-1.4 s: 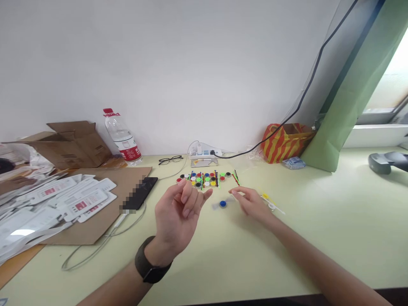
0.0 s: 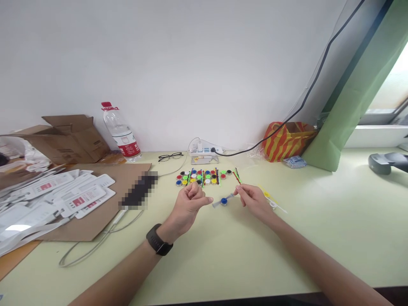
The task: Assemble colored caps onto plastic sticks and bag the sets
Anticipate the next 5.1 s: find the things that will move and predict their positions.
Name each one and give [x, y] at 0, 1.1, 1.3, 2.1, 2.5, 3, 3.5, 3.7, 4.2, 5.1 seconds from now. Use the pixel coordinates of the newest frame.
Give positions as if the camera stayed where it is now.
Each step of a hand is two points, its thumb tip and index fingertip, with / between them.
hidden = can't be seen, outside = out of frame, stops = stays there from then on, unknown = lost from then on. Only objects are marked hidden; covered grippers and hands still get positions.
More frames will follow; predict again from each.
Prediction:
blue cap-and-stick spinner: [224, 201] [224, 201] [224, 201] [223, 203] [220, 200] [220, 198] [223, 203] [223, 205] [234, 213] [268, 203]
left hand: [213, 199]/[191, 197] [213, 200]/[205, 195] [213, 199]/[205, 196] [222, 212]/[227, 200] [222, 203]/[222, 197] [219, 200]/[219, 196] [221, 204]/[222, 201] [223, 206]/[223, 204] [227, 220]/[227, 221] [224, 218]/[225, 219]
right hand: [237, 186]/[236, 198] [233, 194]/[230, 197] [233, 194]/[230, 193] [227, 206]/[223, 203] [226, 201]/[223, 195] [237, 188]/[248, 212] [229, 198]/[227, 207] [228, 202]/[229, 208] [232, 216]/[229, 216] [235, 204]/[231, 199]

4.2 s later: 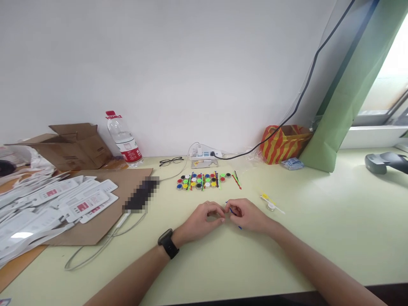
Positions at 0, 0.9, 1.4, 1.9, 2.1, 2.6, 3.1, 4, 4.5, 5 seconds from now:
blue cap-and-stick spinner: [233, 214] [266, 204] stops
red plastic stick: [237, 182] [236, 181] [236, 181] [234, 202] [238, 202] [237, 192] [233, 182] [230, 182] [232, 187] [234, 215]
red round cap: [222, 179] [222, 179] [222, 179] [222, 179] [222, 179] [222, 179] [222, 179] [222, 179] [223, 185] [231, 227]
left hand: [227, 221]/[227, 222] [224, 219]/[225, 220] [224, 219]/[225, 221] [224, 220]/[225, 221] [224, 220]/[225, 221] [224, 220]/[225, 221] [225, 220]/[226, 222] [225, 221]/[227, 222] [224, 218]/[225, 218] [230, 235]/[231, 213]
right hand: [231, 217]/[229, 217] [235, 205]/[231, 201] [235, 205]/[232, 198] [237, 203]/[234, 201] [240, 202]/[241, 204] [243, 196]/[241, 199] [234, 200]/[231, 187] [229, 200]/[227, 184] [234, 192]/[233, 192] [228, 204]/[244, 209]

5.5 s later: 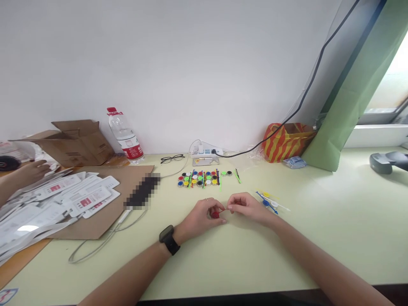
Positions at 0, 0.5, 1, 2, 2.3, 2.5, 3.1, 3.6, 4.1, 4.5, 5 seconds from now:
red plastic stick: [227, 210] [230, 193] [222, 207] [222, 207] [222, 207] [219, 210] [219, 203] stops
red round cap: [215, 215] [215, 196] [219, 207] [219, 206] [220, 207] [220, 206] [218, 203] stops
left hand: [227, 222]/[225, 213] [219, 201]/[217, 197] [227, 213]/[226, 209] [225, 210]/[225, 205] [225, 211]/[225, 209] [223, 208]/[222, 206] [219, 200]/[219, 197] stops
right hand: [228, 207]/[230, 212] [235, 192]/[231, 192] [226, 207]/[229, 208] [228, 210]/[229, 212] [228, 209]/[229, 213] [229, 204]/[227, 204] [234, 203]/[232, 202] [230, 207]/[238, 214] [230, 208]/[236, 214] [229, 210]/[223, 205] [230, 205]/[226, 194]

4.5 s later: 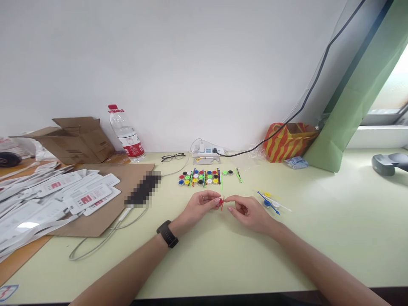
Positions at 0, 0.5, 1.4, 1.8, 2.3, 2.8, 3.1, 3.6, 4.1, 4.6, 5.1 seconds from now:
red plastic stick: [223, 203] [222, 203] [219, 199] [221, 203] [230, 212] [229, 207] [231, 206] [250, 202] [267, 198] stops
red round cap: [221, 202] [220, 203] [219, 199] [220, 203] [227, 212] hidden hidden hidden [264, 198] stops
left hand: [221, 201]/[221, 198] [221, 201]/[222, 199] [218, 196]/[218, 194] [220, 200]/[221, 198] [228, 212]/[228, 210] stops
right hand: [231, 210]/[224, 205] [232, 205]/[228, 194] [251, 179]/[256, 190] [229, 204]/[231, 206] [230, 210]/[238, 217] [233, 210]/[238, 213] [236, 208]/[237, 212] [252, 196]/[246, 193] [233, 198]/[234, 189] [236, 194]/[237, 182] [233, 197]/[232, 182]

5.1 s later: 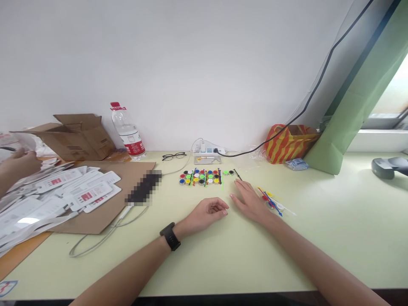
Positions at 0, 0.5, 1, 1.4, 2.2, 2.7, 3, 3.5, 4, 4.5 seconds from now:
green plastic stick: [234, 179] [232, 182] [232, 182] [233, 182] [233, 181] [235, 183] [237, 183] [236, 182] [238, 186] [234, 197]
green round cap: [226, 173] [226, 173] [226, 173] [227, 174] [227, 173] [228, 177] [229, 177] [228, 175] [231, 180] [227, 199]
left hand: [230, 214]/[230, 212] [230, 214]/[230, 213] [230, 214]/[229, 213] [229, 214]/[229, 213] [230, 214]/[230, 213] [230, 214]/[229, 213] [230, 214]/[229, 213] [230, 214]/[229, 213] [230, 214]/[229, 213] [224, 216]/[223, 195]
right hand: [234, 197]/[233, 182] [235, 196]/[234, 183] [236, 195]/[235, 190] [238, 193]/[237, 186] [237, 194]/[237, 190] [237, 191]/[239, 195] [240, 187]/[246, 197] [238, 190]/[239, 192] [238, 190]/[245, 200] [236, 197]/[254, 207]

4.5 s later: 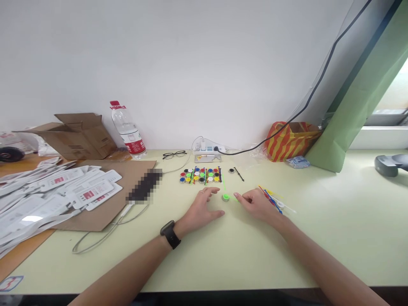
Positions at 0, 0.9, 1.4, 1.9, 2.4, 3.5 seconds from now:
green plastic stick: [233, 196] [224, 197] stops
left hand: [224, 214]/[222, 194] [226, 205]/[224, 200] [228, 204]/[221, 199] [229, 204]/[227, 199] [229, 201]/[226, 196] [226, 201]/[224, 198]
right hand: [236, 195]/[254, 205] [225, 208]/[236, 207] [224, 200]/[229, 203] [228, 197]/[228, 198] [231, 195]/[227, 195] [233, 198]/[228, 201]

